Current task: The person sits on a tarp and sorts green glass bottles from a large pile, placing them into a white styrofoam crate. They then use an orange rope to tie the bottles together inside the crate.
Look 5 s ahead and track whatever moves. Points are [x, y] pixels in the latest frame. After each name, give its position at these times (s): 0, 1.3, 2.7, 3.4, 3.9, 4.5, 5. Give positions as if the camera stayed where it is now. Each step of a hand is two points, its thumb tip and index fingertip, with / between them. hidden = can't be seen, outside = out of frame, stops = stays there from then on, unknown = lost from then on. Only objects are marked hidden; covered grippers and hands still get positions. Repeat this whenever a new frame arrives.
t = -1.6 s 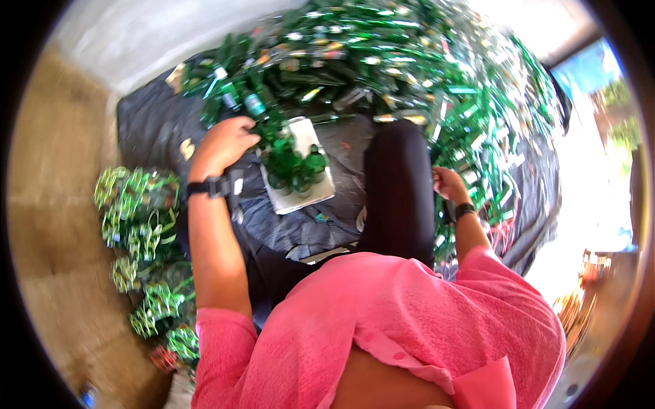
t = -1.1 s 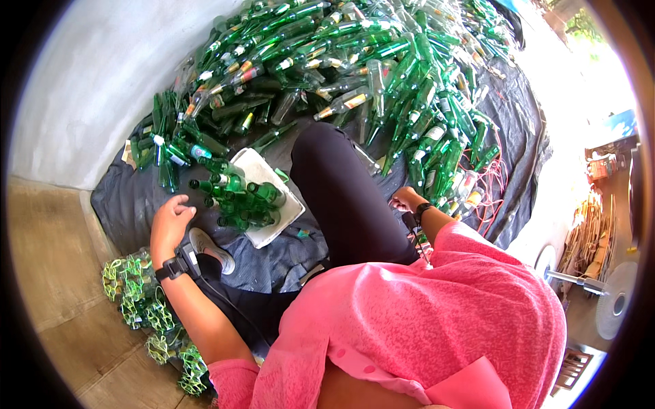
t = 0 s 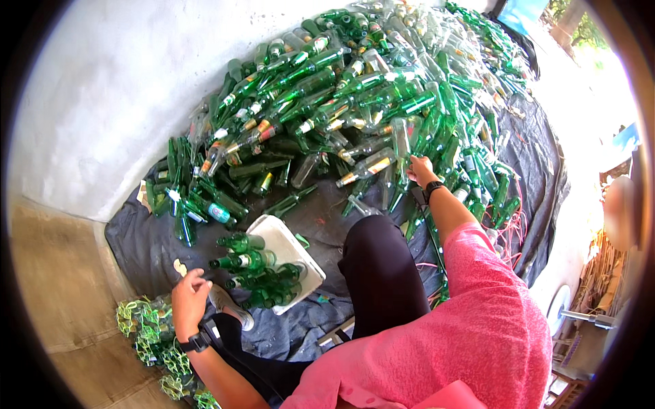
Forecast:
green glass bottle: [424, 141] [449, 106] [271, 250] [273, 259] [273, 262] [271, 255] [271, 255]
left hand: [208, 286]/[201, 273] [211, 278]/[202, 266] [209, 280]/[204, 268] [211, 284]/[204, 271] [213, 281]/[205, 269] [142, 250]/[141, 239] [183, 259]/[178, 251]
right hand: [411, 156]/[411, 163] [442, 126]/[445, 133] [261, 236]/[272, 224] [264, 253]/[270, 239] [269, 258]/[269, 239] [239, 181]/[245, 182] [312, 140]/[314, 135]

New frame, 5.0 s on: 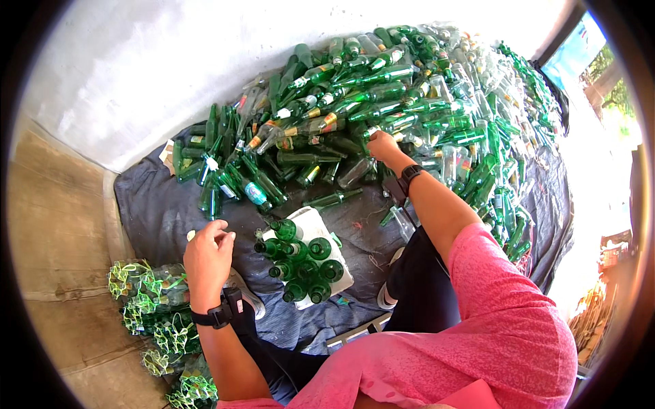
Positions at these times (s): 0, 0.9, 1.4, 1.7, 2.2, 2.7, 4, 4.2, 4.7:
green glass bottle: [413, 97] [413, 97] [413, 97] [417, 93] [422, 98] [379, 101] [307, 227] stops
left hand: [231, 237]/[224, 227] [223, 200]/[218, 192] [219, 200]/[215, 191] [226, 199]/[222, 190] [237, 219]/[231, 208] [236, 243]/[228, 232] [239, 249]/[232, 239] stops
right hand: [369, 145]/[370, 140] [401, 115]/[413, 106] [399, 104]/[409, 105] [420, 100]/[421, 103] [431, 98]/[432, 99] [399, 92]/[394, 92] [295, 221]/[300, 218] stops

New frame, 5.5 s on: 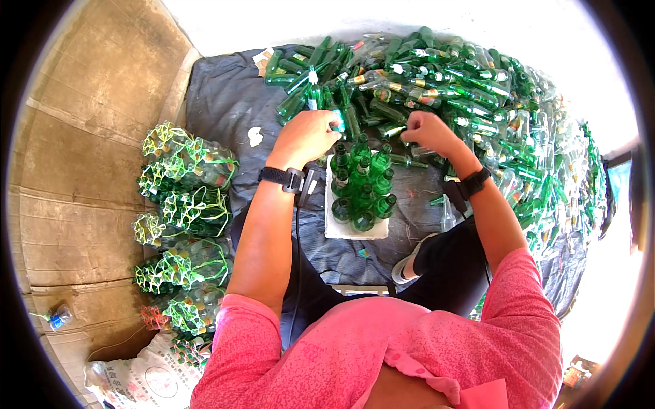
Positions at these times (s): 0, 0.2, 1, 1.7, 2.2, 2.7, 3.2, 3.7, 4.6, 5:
orange rope: hidden hidden hidden hidden hidden [439, 354] [439, 354] [432, 349] [468, 313] [513, 249]
left hand: [337, 136]/[334, 126] [338, 135]/[337, 127] [333, 139]/[333, 129] [334, 140]/[332, 127] [338, 140]/[335, 127] [323, 141]/[324, 129] [309, 135]/[310, 123] [307, 135]/[305, 125] [324, 130]/[324, 120] [335, 127]/[335, 117]
right hand: [405, 136]/[411, 134] [422, 128]/[438, 126] [520, 369]/[539, 387] [515, 379]/[530, 400] [589, 311]/[599, 302] [516, 273]/[515, 273] [426, 338]/[424, 341] [417, 337]/[415, 339] [504, 295]/[501, 297] [567, 179]/[562, 183]

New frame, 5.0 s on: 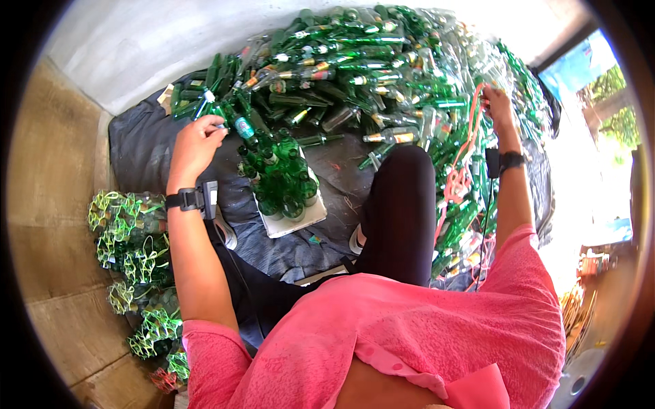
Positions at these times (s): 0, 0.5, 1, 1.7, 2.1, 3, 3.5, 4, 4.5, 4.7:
orange rope: [457, 176] [358, 112] [344, 115] [310, 101] [310, 102] [250, 124] [230, 58] [230, 84] [241, 115] [273, 116]
left hand: [224, 132]/[223, 123] [262, 121]/[261, 112] [347, 146]/[343, 126] [284, 85]/[291, 88] [287, 90]/[297, 91] [145, 98]/[152, 89] [115, 126]/[115, 113] [145, 113]/[135, 94] [236, 88]/[213, 56] [275, 96]/[257, 54]
right hand: [485, 88]/[482, 94] [361, 22]/[359, 32] [357, 30]/[337, 37] [354, 88]/[348, 76] [317, 101]/[311, 106] [323, 161]/[301, 156] [423, 46]/[418, 44] [423, 71]/[422, 72] [348, 67]/[342, 67] [309, 85]/[304, 76]

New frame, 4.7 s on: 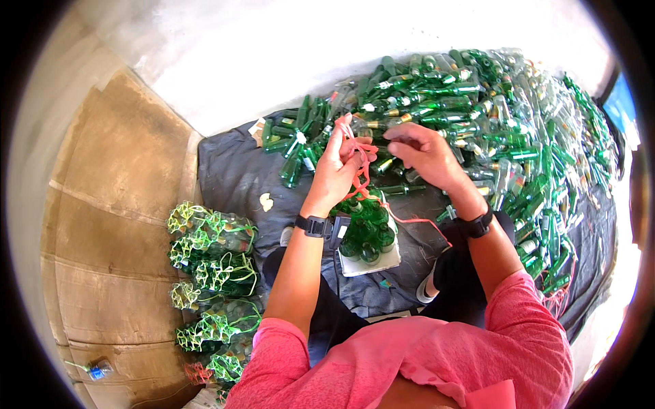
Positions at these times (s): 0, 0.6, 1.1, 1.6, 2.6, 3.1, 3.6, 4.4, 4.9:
orange rope: [361, 179] [376, 182] [384, 182] [373, 174] [381, 157] [437, 179] [472, 200] [441, 207] [443, 218]
left hand: [363, 155]/[348, 115] [374, 161]/[363, 126] [367, 157]/[365, 127] [341, 142]/[334, 111] [351, 149]/[360, 149] [303, 136]/[311, 130] [421, 258]/[428, 253] [422, 215]/[428, 200] [436, 215]/[444, 214]
right hand: [393, 149]/[389, 140] [383, 162]/[386, 160] [386, 157]/[384, 161] [381, 174]/[378, 177] [460, 101]/[450, 103] [547, 115]/[540, 110] [515, 100]/[506, 98] [420, 150]/[415, 153] [445, 194]/[446, 193]

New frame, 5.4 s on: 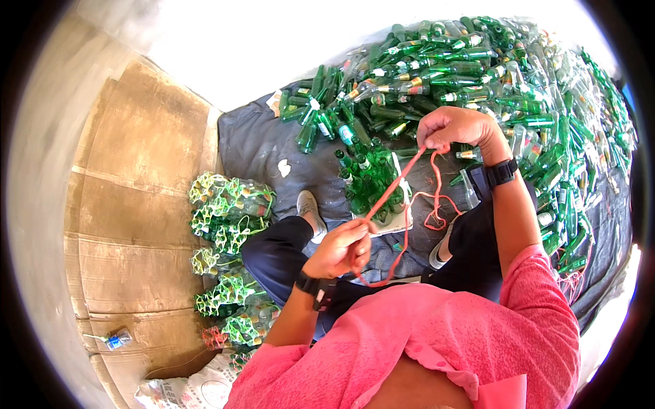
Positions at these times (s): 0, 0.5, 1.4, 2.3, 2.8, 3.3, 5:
orange rope: [406, 189] [383, 227] [381, 215] [361, 154] [353, 141] [361, 149] [408, 210]
left hand: [364, 225]/[374, 233] [345, 207]/[335, 185] [357, 192]/[356, 173] [317, 168]/[321, 170] [315, 160]/[319, 163] [327, 164]/[330, 168] [355, 227]/[356, 221]
right hand: [428, 148]/[423, 148] [364, 185]/[362, 188] [369, 186]/[379, 189] [407, 142]/[413, 147] [393, 122]/[400, 126] [396, 134]/[401, 139] [409, 242]/[408, 240]

